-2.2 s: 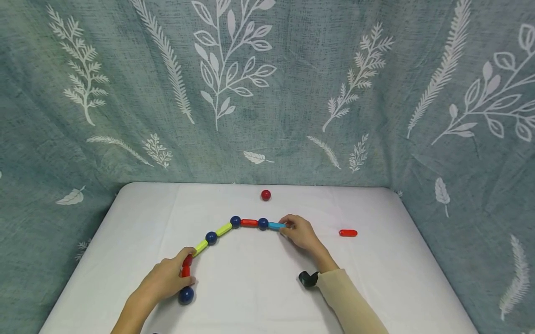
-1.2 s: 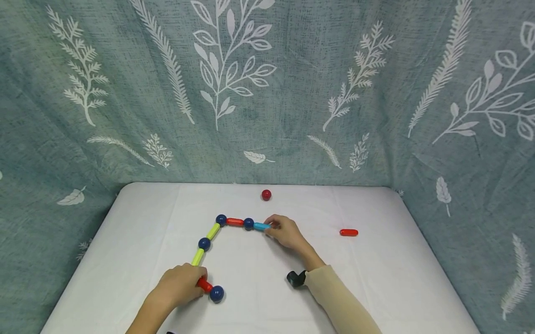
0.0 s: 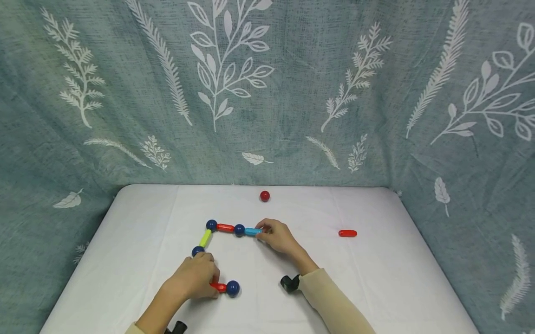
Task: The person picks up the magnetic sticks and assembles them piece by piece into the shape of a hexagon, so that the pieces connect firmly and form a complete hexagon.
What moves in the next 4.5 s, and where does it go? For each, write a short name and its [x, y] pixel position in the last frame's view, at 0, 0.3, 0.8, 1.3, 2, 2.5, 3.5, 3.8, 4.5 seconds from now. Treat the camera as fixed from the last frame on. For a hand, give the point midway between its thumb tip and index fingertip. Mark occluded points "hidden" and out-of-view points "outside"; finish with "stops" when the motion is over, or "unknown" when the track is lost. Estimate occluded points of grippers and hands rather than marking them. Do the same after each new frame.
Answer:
left hand: [226, 287] [227, 284] [228, 287] [228, 289] [251, 236] [259, 228] stops
right hand: [262, 229] [264, 228] [264, 226] [264, 224] [263, 225] [264, 225] [272, 208] [275, 195] [271, 193]

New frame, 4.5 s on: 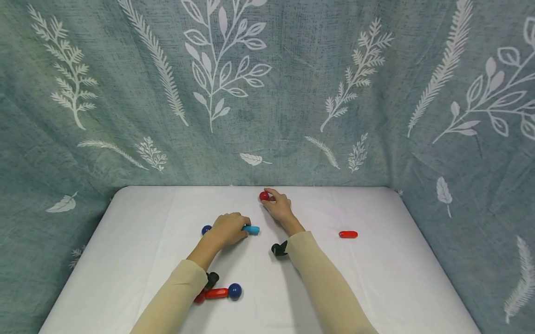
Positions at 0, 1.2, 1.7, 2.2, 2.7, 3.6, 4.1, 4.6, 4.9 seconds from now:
red magnetic ball: [264, 197] [270, 216] [269, 228] [265, 230] stops
right hand: [270, 194] [275, 214] [274, 225] [271, 227] [280, 227] [329, 231] [351, 231] stops

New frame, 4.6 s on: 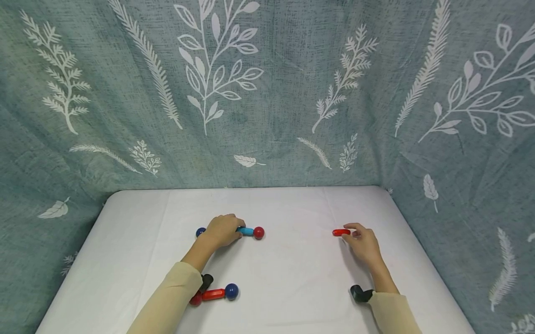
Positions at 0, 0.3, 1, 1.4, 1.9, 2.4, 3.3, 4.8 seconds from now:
red magnetic stick: [342, 232] [342, 233] [335, 234] [316, 235] [291, 240] [275, 242] [268, 241] [257, 253]
left hand: [251, 229] [251, 229] [251, 229] [251, 229] [251, 229] [251, 229] [248, 232] [241, 284]
right hand: [347, 229] [346, 230] [340, 233] [320, 235] [296, 239] [281, 240] [276, 240] [263, 252]

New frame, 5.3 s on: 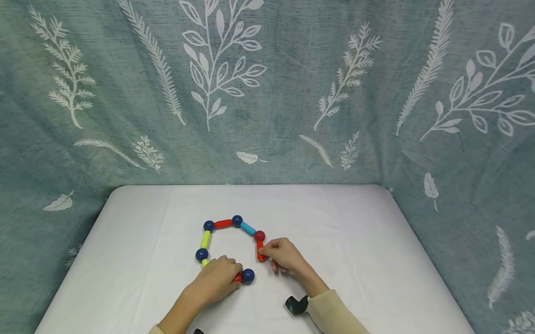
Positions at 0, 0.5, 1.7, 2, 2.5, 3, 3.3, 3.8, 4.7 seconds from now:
chain of magnetic sticks and balls: [206, 239] [215, 236] [218, 238] [218, 238] [218, 237] [229, 228] [237, 222] stops
red magnetic ball: [259, 237] [265, 240] [266, 243] [266, 243] [267, 242] [275, 239] [281, 236] [283, 231] [285, 230]
red magnetic stick: [261, 251] [265, 254] [263, 258] [263, 258] [263, 257] [269, 253] [275, 250] [277, 245] [278, 243]
left hand: [248, 276] [256, 275] [243, 263] [221, 248] [225, 244] [235, 234] [242, 229] [241, 226] [237, 226]
right hand: [267, 250] [270, 253] [276, 252] [279, 241] [269, 238] [277, 235] [283, 233] [286, 229] [288, 227]

